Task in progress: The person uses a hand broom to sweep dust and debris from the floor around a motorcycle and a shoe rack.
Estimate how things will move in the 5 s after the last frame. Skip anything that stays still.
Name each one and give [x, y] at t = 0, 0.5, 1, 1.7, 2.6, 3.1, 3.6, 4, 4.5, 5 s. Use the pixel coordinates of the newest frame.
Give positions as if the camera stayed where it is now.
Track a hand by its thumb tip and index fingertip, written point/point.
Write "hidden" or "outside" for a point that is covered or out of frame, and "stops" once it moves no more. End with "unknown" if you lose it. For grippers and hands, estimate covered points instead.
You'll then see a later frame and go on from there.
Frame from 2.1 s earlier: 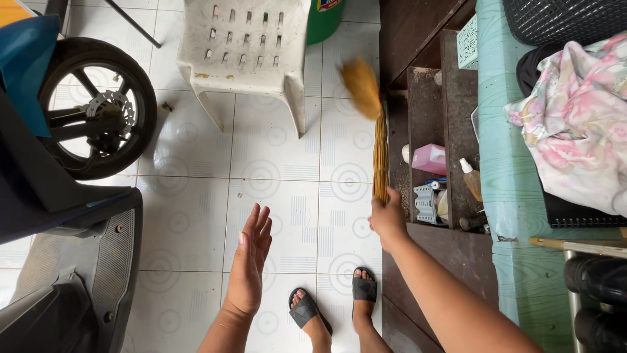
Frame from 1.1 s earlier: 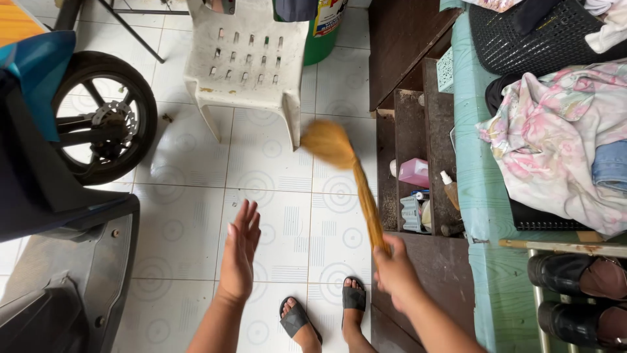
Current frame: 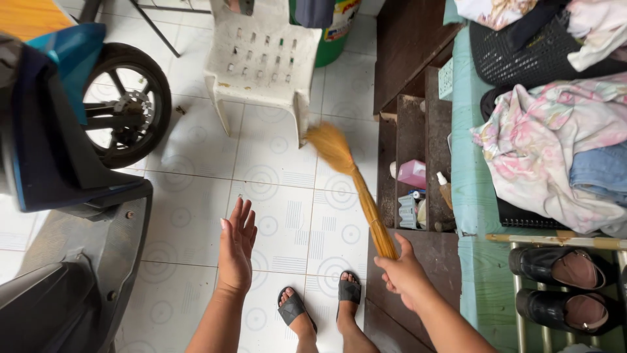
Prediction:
yellow-brown grass hand broom: [354, 172] [314, 225] [238, 203] [281, 135] [286, 131] [273, 150] [240, 222] [225, 179] [168, 58] [180, 3]
left hand: [222, 219]/[240, 199] [173, 260]/[200, 230] [133, 292]/[160, 254] [163, 239]/[172, 222] [134, 212]/[147, 198] [122, 238]/[138, 218] [71, 319]/[105, 272] outside/[47, 318] [26, 243]/[56, 210] [56, 117]/[76, 115]
right hand: [376, 262]/[390, 241] [347, 272]/[356, 268] [304, 246]/[315, 230] [291, 185]/[299, 175] [298, 161]/[301, 149] [302, 185]/[304, 173] [294, 229]/[292, 223] [276, 195]/[276, 187] [224, 70]/[223, 65] [216, 24]/[215, 16]

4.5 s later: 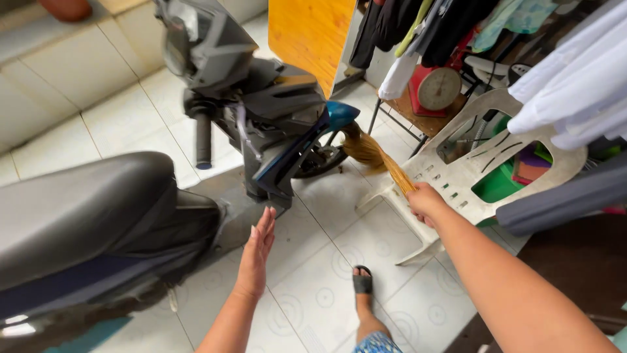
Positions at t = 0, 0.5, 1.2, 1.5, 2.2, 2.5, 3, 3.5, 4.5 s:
yellow-brown grass hand broom: [383, 159] [413, 126] [369, 153] [350, 172] [384, 136] [351, 174] [299, 231] [367, 227] [399, 263]
left hand: [252, 228]/[267, 210] [313, 162]/[313, 157] [306, 166]/[305, 162] [302, 167]/[301, 162] [275, 211]/[275, 200] [260, 243]/[262, 228] [232, 312]/[240, 287] [208, 348]/[225, 313] outside/[267, 326]
right hand: [410, 196]/[410, 189] [425, 155]/[426, 148] [386, 167]/[383, 166] [372, 185]/[365, 186] [418, 154]/[413, 151] [375, 191]/[371, 190] [345, 243]/[342, 237] [405, 263]/[412, 251] [432, 317]/[433, 303]

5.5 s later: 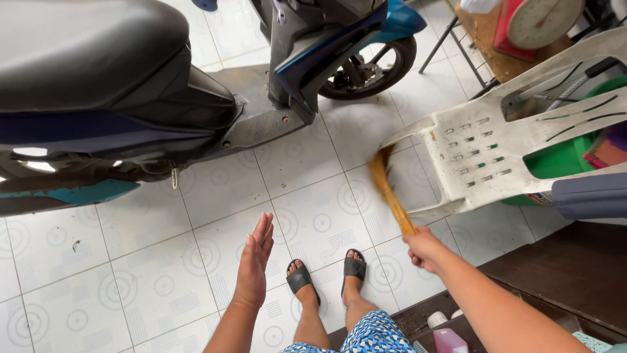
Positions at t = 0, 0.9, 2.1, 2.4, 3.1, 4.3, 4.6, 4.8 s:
yellow-brown grass hand broom: [388, 193] [349, 199] [356, 180] [336, 166] [319, 187] [278, 202] [283, 187] [307, 167]
left hand: [248, 233]/[265, 213] [172, 271]/[200, 234] [125, 305]/[166, 258] [132, 323]/[168, 271] [177, 316]/[196, 273] outside/[84, 311] outside/[72, 301] outside/[68, 301]
right hand: [403, 238]/[408, 231] [369, 239]/[370, 240] [385, 209]/[389, 209] [384, 197]/[386, 188] [362, 200]/[364, 201] [322, 233]/[325, 231] [329, 225]/[331, 221] [335, 210]/[338, 207]

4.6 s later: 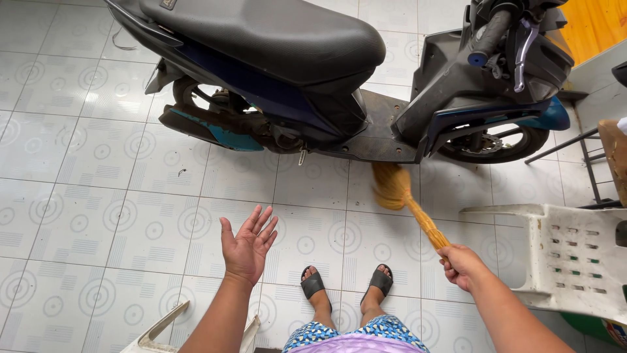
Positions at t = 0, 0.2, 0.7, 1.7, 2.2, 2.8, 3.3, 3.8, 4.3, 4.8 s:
yellow-brown grass hand broom: [409, 202] [435, 196] [364, 175] [388, 181] [288, 173] [299, 166] [407, 190] [310, 214] [338, 185] [437, 209]
left hand: [219, 219]/[261, 207] [217, 218]/[257, 205] [211, 233]/[250, 219] [192, 250]/[229, 230] [160, 272]/[201, 245] [191, 251]/[228, 230] [215, 223]/[249, 208] [202, 235]/[238, 220] [224, 223]/[258, 209] [237, 214]/[270, 203]
right hand: [439, 251]/[441, 249] [445, 241]/[448, 240] [376, 217]/[382, 209] [387, 220]/[397, 216] [304, 212]/[309, 202] [363, 228]/[366, 206] [428, 249]/[436, 237] [330, 254]/[333, 248] [388, 241]/[389, 227] [442, 255]/[450, 249]

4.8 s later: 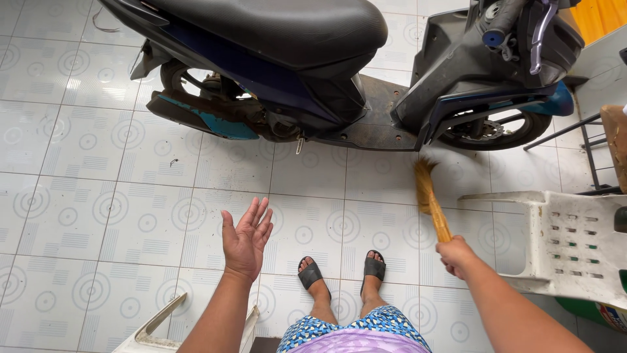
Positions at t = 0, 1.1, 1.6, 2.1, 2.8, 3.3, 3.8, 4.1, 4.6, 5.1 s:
yellow-brown grass hand broom: [432, 201] [384, 181] [271, 189] [274, 183] [323, 183] [198, 171] [186, 166] [204, 163] [118, 154] [151, 173]
left hand: [221, 213]/[257, 200] [169, 233]/[211, 210] [130, 283]/[179, 249] [118, 300]/[169, 254] [46, 302]/[112, 251] [1, 244]/[67, 219] outside/[64, 211] outside/[60, 210] outside/[48, 239] outside/[91, 312]
right hand: [438, 249]/[446, 242] [400, 222]/[403, 217] [305, 220]/[307, 220] [324, 221]/[325, 210] [327, 211]/[327, 212] [207, 196]/[209, 199] [199, 207]/[206, 203] [209, 199]/[211, 200] [168, 183]/[175, 179] [214, 167]/[222, 171]

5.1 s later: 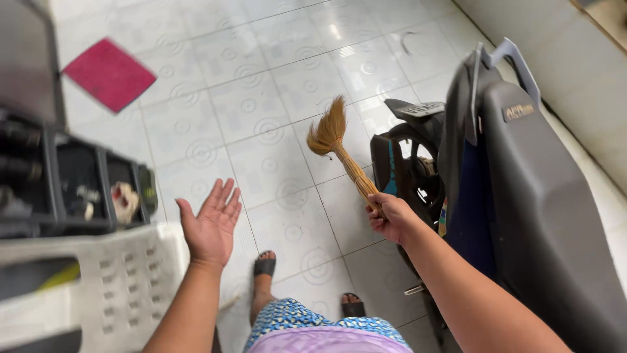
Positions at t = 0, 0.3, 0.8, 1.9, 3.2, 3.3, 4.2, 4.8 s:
yellow-brown grass hand broom: [339, 149] [344, 184] [335, 240] outside outside outside outside outside
left hand: [180, 198]/[227, 180] [179, 346]/[221, 286] outside outside outside outside outside outside
right hand: [372, 195]/[370, 201] [392, 219]/[389, 226] [377, 262]/[375, 265] outside outside outside outside outside

